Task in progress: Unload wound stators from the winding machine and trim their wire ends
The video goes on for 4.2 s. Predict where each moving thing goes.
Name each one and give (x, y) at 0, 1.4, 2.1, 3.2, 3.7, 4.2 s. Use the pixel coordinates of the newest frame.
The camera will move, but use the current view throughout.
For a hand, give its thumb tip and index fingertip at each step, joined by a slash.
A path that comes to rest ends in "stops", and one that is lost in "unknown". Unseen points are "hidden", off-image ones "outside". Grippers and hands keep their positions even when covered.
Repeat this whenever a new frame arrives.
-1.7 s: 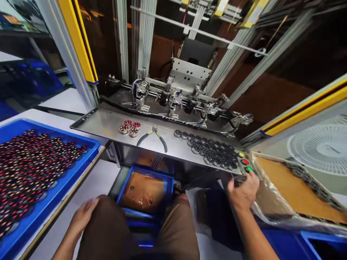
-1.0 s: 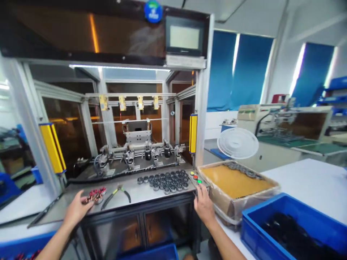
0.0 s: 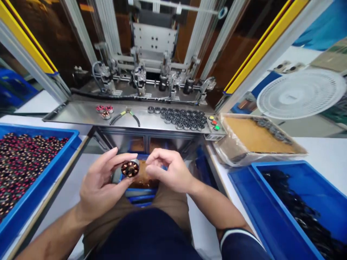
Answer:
copper-wound stator: (130, 169) (142, 178) (144, 181) (143, 183) (143, 186) (140, 182)
left hand: (133, 175)/(115, 148) (145, 184)/(137, 153) (141, 187)/(135, 158) (147, 188)/(145, 170) (148, 190)/(146, 172) (148, 188)/(145, 169)
right hand: (141, 169)/(148, 166) (150, 176)/(154, 181) (150, 181)/(157, 178) (157, 172)/(158, 178) (159, 169)/(159, 173) (155, 179)/(158, 184)

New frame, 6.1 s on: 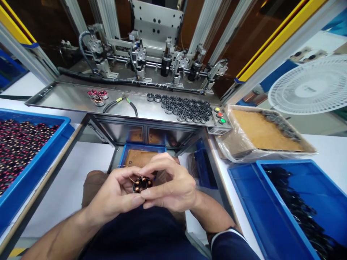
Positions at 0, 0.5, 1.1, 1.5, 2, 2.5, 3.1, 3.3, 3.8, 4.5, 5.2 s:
copper-wound stator: (143, 185) (142, 179) (144, 172) (143, 170) (144, 182) (144, 179) (143, 182) (146, 184) (144, 181) (147, 179) (145, 186)
left hand: (145, 197)/(152, 177) (149, 192)/(140, 169) (138, 185)/(147, 168) (125, 184)/(139, 170) (138, 189)/(148, 178) (144, 189)/(138, 172) (135, 198)/(135, 166) (140, 183)/(151, 180) (141, 187)/(148, 176) (139, 168)/(157, 191) (146, 170)/(160, 188)
right hand: (143, 208)/(146, 198) (156, 188)/(153, 184) (156, 175)/(153, 176) (157, 172)/(154, 174) (154, 184)/(153, 184) (154, 169)/(154, 180) (155, 177)/(154, 181) (156, 187)/(152, 187) (151, 191)/(152, 176) (160, 178)/(157, 179) (161, 182)/(159, 183)

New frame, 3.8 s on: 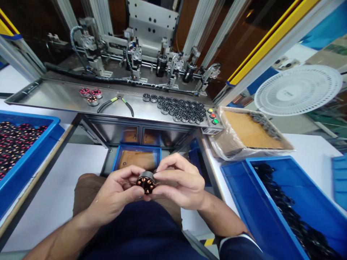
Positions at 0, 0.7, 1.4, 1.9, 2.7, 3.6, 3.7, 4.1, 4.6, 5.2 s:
copper-wound stator: (146, 183) (150, 180) (148, 187) (151, 184) (157, 184) (148, 175) (151, 174) (148, 177) (148, 178) (145, 175)
left hand: (142, 188)/(149, 177) (141, 170)/(159, 191) (147, 172)/(162, 189) (144, 166)/(161, 192) (151, 190)/(152, 172) (145, 191)/(140, 167) (145, 190)/(140, 158) (148, 188)/(149, 166) (145, 187)/(148, 168) (142, 184)/(148, 171)
right hand: (154, 192)/(155, 177) (163, 179)/(160, 180) (164, 183)/(162, 184) (163, 181)/(161, 183) (167, 178)/(166, 178) (155, 183)/(143, 173) (148, 191)/(150, 165) (153, 192)/(156, 172) (159, 185)/(161, 187) (162, 196)/(168, 180)

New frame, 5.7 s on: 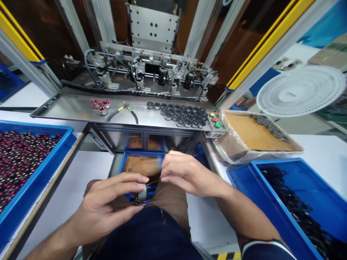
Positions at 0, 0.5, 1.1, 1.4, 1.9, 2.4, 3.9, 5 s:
copper-wound stator: (140, 194) (106, 173) (101, 172) (114, 161) (124, 166) (127, 170) (131, 177) (130, 178)
green and black wire cutters: (125, 110) (125, 108) (162, 143) (162, 198) (153, 199) (147, 191) (148, 194) (161, 189)
left hand: (133, 201)/(142, 189) (104, 178)/(105, 166) (99, 173)/(99, 164) (112, 161)/(110, 152) (128, 173)/(124, 156) (130, 177)/(128, 160) (127, 180)/(130, 172) (128, 188)/(130, 173)
right hand: (164, 178)/(166, 181) (125, 112)/(130, 108) (170, 143)/(163, 142) (168, 238)/(161, 195) (159, 217)/(147, 191) (154, 209)/(141, 178) (156, 207)/(142, 181) (169, 211)/(155, 182)

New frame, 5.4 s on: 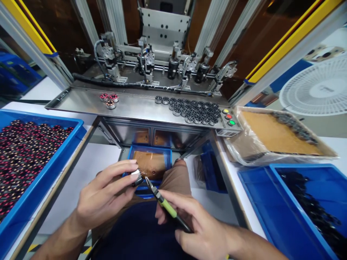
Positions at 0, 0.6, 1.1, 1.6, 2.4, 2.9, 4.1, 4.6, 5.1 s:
copper-wound stator: (137, 178) (135, 179) (135, 179) (119, 174) (97, 190) outside hidden hidden hidden
green and black wire cutters: (162, 201) (158, 200) (159, 196) (168, 183) (146, 104) hidden (140, 103) (138, 103) (132, 101)
red-wound stator: (105, 97) (105, 97) (105, 97) (105, 97) (105, 97) (105, 97) (105, 97) (106, 96) (81, 123)
left hand: (131, 182)/(140, 175) (127, 188)/(132, 175) (127, 188)/(129, 174) (112, 178)/(116, 155) (99, 204)/(93, 177) outside (98, 97)/(96, 95) (106, 90)/(106, 88) (83, 130)/(63, 107)
right hand: (182, 236)/(158, 191) (175, 235)/(148, 194) (170, 222)/(148, 199) (174, 212)/(164, 180) (149, 115)/(147, 101) unknown

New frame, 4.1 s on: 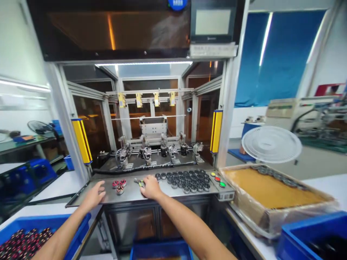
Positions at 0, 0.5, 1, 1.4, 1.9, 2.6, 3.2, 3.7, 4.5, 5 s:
red-wound stator: (116, 185) (115, 183) (102, 213) (132, 249) outside outside outside outside outside outside
left hand: (110, 186)/(108, 184) (116, 178)/(115, 176) (105, 219)/(94, 201) outside/(123, 230) outside/(128, 236) outside/(140, 232) outside/(142, 238) outside/(149, 246) outside/(147, 257) outside/(144, 257)
right hand: (140, 187)/(143, 182) (139, 187)/(141, 182) (132, 194)/(133, 191) (135, 246)/(142, 255) outside (155, 256)/outside outside outside outside outside

